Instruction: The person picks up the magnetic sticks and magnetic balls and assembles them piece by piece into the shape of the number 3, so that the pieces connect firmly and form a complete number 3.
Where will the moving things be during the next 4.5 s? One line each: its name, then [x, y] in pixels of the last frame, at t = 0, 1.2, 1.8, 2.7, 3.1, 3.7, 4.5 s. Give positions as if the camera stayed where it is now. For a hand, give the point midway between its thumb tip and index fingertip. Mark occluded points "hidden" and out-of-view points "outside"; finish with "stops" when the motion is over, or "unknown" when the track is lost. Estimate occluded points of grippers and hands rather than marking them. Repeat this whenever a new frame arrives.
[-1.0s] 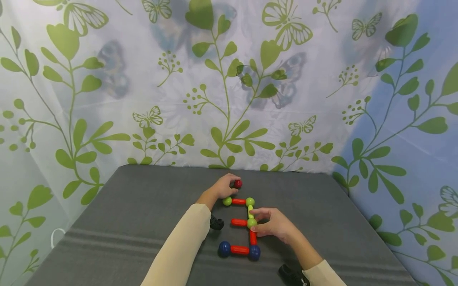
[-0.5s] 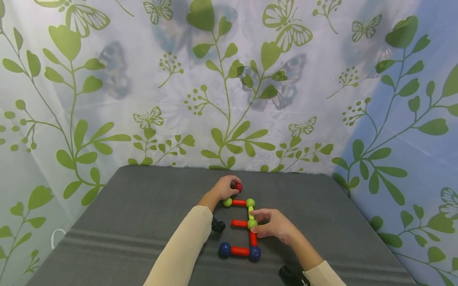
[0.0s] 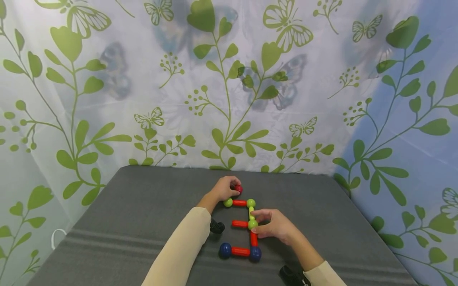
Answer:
red magnetic ball: [238, 189] [232, 195] [226, 209] [225, 221] [227, 223] [224, 219] [224, 216]
left hand: [243, 190] [238, 197] [231, 211] [229, 224] [231, 225] [228, 221] [228, 218]

